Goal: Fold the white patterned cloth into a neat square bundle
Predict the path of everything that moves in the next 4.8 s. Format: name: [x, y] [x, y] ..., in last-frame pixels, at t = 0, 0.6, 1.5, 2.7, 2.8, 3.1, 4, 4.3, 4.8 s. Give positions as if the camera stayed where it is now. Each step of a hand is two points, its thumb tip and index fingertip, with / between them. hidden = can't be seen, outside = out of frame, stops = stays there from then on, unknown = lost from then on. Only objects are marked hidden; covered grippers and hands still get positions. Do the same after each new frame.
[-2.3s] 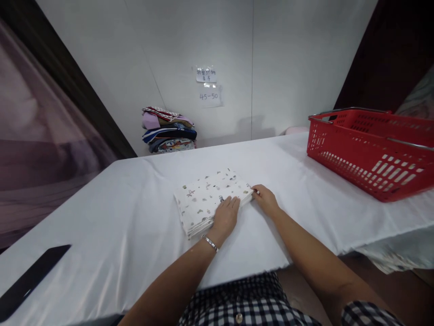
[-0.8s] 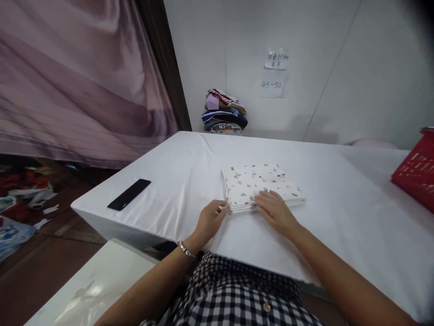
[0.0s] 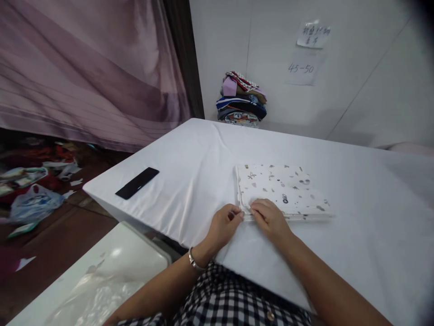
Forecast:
left hand: [242, 214]/[241, 215] [242, 213]/[241, 209] [243, 216]/[241, 208] [242, 213]/[242, 214] [239, 208]/[240, 211] [240, 190]/[239, 193] [239, 166]/[238, 170] [236, 163]/[236, 168] [235, 168]/[240, 166]

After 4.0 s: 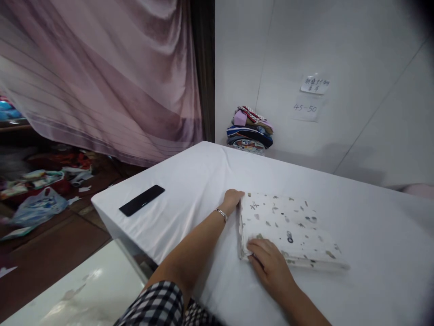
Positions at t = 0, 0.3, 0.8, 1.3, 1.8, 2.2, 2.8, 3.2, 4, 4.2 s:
left hand: [244, 193]/[242, 197] [241, 190]/[241, 195] [239, 195]/[245, 193] [240, 192]/[246, 192] [234, 194]/[241, 195] [235, 196]/[245, 196] [236, 195]/[244, 195] [236, 195]/[243, 194] [236, 199]/[245, 195] [236, 199]/[246, 196]
right hand: [252, 256]/[246, 249] [253, 256]/[246, 249] [253, 257]/[246, 248] [253, 256]/[245, 245] [254, 257]/[247, 247] [254, 258]/[247, 249] [257, 257]/[251, 249] [262, 255]/[257, 247] stops

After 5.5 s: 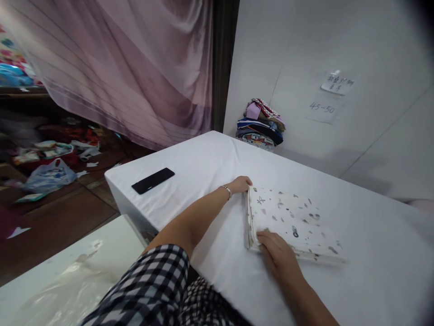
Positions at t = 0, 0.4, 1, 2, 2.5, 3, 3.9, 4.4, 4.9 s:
left hand: [247, 190]/[252, 186] [248, 188]/[250, 184] [251, 188]/[245, 194] [251, 184]/[247, 185] [252, 185]/[249, 191] [252, 208]/[246, 215] [260, 220]/[249, 227] [261, 219]/[249, 226] [259, 218]/[247, 205]
right hand: [264, 246]/[255, 238] [262, 247]/[251, 237] [262, 247]/[251, 239] [262, 247]/[252, 238] [263, 247]/[253, 241] [263, 247]/[253, 241] [264, 249]/[254, 243] [262, 251]/[255, 244] [279, 235]/[273, 233]

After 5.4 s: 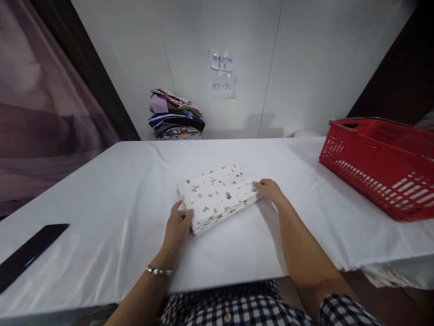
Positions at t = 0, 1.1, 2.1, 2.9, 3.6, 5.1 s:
white patterned cloth: [218, 196] [218, 191] [217, 191] [217, 191] [218, 192] [229, 194]
left hand: [193, 210]/[182, 201] [219, 215]/[220, 211] [217, 212]/[218, 213] [222, 219]/[222, 211] [221, 218]/[222, 213] [235, 237]/[239, 219]
right hand: [255, 183]/[259, 191] [255, 199]/[250, 194] [253, 200]/[246, 196] [255, 199]/[247, 196] [248, 203]/[242, 202] [248, 177]/[247, 169]

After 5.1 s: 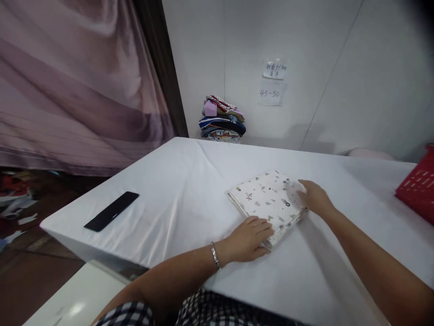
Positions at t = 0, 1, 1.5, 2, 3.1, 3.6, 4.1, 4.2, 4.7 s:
white patterned cloth: [269, 205] [269, 200] [266, 201] [269, 203] [266, 210] [265, 207] [258, 200] stops
left hand: [273, 253]/[280, 235] [230, 192]/[236, 190] [227, 195]/[235, 193] [242, 207]/[247, 195] [246, 212]/[250, 202] [235, 197]/[233, 187] [231, 199]/[232, 189] [232, 199]/[234, 188] [236, 203]/[241, 197]
right hand: [292, 191]/[291, 182] [262, 235]/[250, 217] [269, 244]/[249, 222] [256, 220]/[252, 198] [274, 180]/[276, 175] [295, 192]/[299, 190] [284, 179]/[290, 174] [280, 180]/[284, 173] [258, 205]/[263, 192]

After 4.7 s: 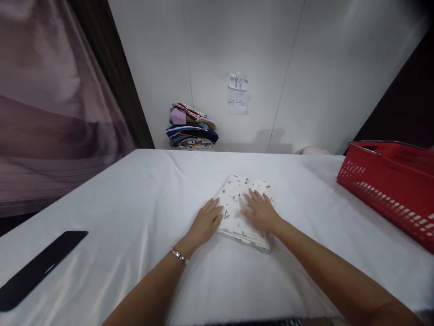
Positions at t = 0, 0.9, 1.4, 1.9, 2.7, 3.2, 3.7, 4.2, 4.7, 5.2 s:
left hand: [220, 216]/[224, 208] [269, 232]/[260, 230] [266, 230]/[261, 230] [262, 228]/[261, 232] [274, 239]/[265, 234] [273, 246]/[268, 235] [266, 251]/[270, 238] [256, 247]/[262, 230] [263, 249]/[264, 228] [256, 247]/[259, 230]
right hand: [242, 213]/[244, 198] [270, 207]/[274, 215] [270, 212]/[274, 218] [271, 215]/[274, 218] [269, 211]/[276, 221] [269, 214]/[275, 220] [271, 208]/[274, 213] [271, 185]/[275, 183] [267, 182]/[269, 176] [247, 222]/[243, 209]

